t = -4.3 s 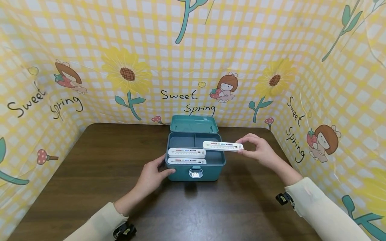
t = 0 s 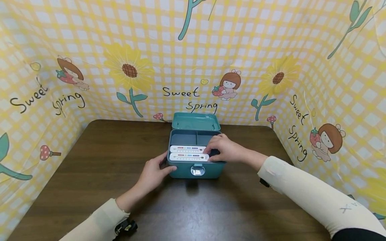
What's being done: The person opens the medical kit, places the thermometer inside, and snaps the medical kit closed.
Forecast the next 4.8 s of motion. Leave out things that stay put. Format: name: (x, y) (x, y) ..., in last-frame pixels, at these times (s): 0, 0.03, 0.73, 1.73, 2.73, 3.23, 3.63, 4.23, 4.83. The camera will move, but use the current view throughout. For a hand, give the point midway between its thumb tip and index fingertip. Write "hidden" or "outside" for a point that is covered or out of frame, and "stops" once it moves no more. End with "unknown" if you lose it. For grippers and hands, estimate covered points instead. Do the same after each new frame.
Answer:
right hand: (199, 158) (199, 158) (200, 158) (208, 147) (217, 134) (215, 131) (213, 130) stops

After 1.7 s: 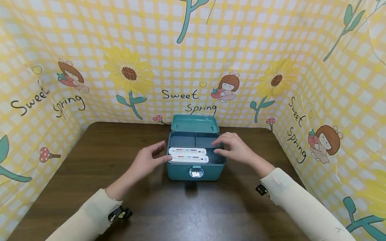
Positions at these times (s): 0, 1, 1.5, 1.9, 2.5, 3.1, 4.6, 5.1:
left hand: (163, 148) (163, 134) (164, 130) stops
right hand: (207, 148) (216, 135) (214, 132) (212, 132) (212, 132) (211, 129) (216, 127) (219, 127)

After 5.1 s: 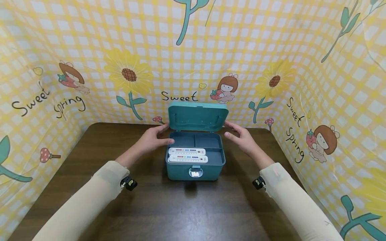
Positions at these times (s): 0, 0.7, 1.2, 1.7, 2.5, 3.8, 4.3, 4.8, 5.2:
left hand: (166, 131) (163, 132) (165, 134) (164, 141) (165, 152) (167, 144) (167, 142) (169, 145) (169, 145)
right hand: (218, 128) (221, 133) (218, 137) (216, 144) (214, 156) (214, 147) (214, 145) (214, 147) (215, 148)

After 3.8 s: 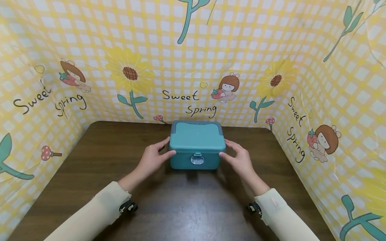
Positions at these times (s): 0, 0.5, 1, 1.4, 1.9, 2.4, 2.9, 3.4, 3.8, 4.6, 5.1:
right hand: (214, 146) (214, 144) (215, 146) (216, 147) (212, 149) (196, 156) (191, 156) (191, 157) (192, 154) (192, 149) (192, 149)

